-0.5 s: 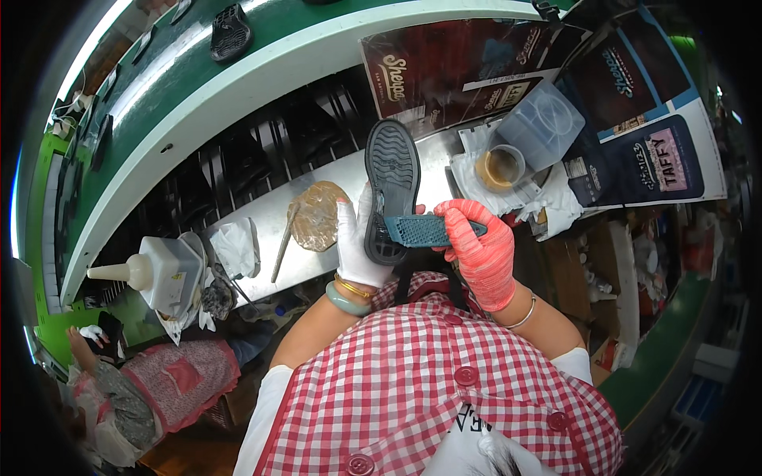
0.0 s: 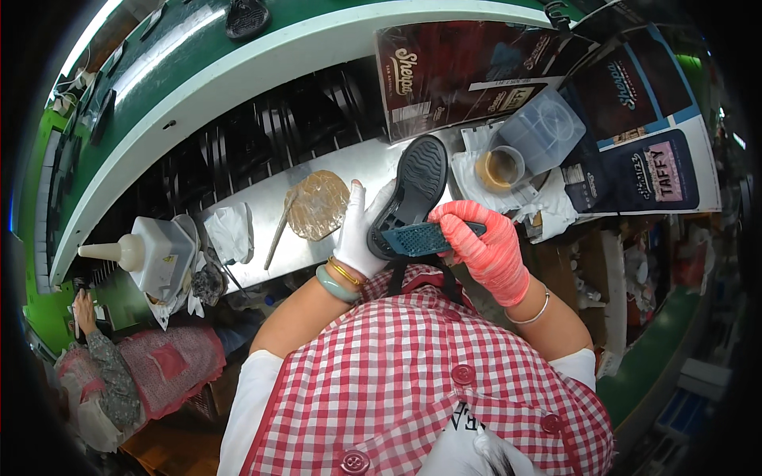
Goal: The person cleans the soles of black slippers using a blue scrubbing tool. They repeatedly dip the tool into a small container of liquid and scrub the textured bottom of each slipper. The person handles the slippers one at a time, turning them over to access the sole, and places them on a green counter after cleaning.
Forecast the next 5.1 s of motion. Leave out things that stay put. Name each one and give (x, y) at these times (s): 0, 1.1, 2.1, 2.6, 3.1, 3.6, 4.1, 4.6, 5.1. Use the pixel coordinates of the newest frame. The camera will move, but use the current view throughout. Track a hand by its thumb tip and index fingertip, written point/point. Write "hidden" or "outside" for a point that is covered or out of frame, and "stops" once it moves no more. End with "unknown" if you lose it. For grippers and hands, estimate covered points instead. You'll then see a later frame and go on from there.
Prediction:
black slipper sole: (411, 196) (420, 251) (377, 214) (404, 180) (409, 177) (420, 186) (413, 181) (411, 181) (414, 230)
blue scrubbing tool: (429, 238) (429, 235) (516, 177) (475, 190) (445, 201) (473, 163) (453, 193) (436, 225) (418, 231)
left hand: (355, 181)/(411, 177) (392, 187)/(432, 235) (349, 219)/(378, 219) (369, 193)/(409, 192) (373, 199)/(416, 189) (385, 221)/(426, 205) (377, 209)/(419, 198) (361, 191)/(409, 191) (380, 197)/(421, 214)
right hand: (446, 221)/(434, 218) (442, 215)/(434, 222) (528, 172)/(524, 172) (509, 172)/(493, 170) (477, 189)/(460, 181) (504, 154)/(489, 147) (484, 176)/(466, 177) (459, 207)/(444, 209) (434, 204)/(422, 212)

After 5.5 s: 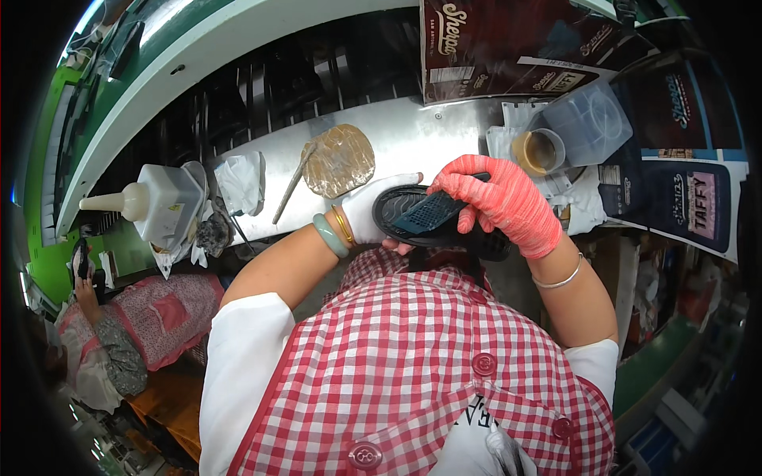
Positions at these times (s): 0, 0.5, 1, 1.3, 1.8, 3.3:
black slipper sole: (441, 221) (444, 228) (434, 218) (443, 216) (403, 189) hidden
blue scrubbing tool: (437, 207) (466, 217) (508, 234) (468, 197) (484, 176) (567, 179)
left hand: (414, 172)/(435, 212) (425, 175)/(431, 208) (416, 162)/(422, 208) (424, 163)/(434, 211) (364, 157)/(397, 186) (365, 198)/(379, 200)
right hand: (450, 181)/(441, 188) (481, 192)/(470, 198) (528, 214)/(517, 220) (504, 215)/(496, 197) (529, 218)/(527, 186) (585, 182)/(579, 179)

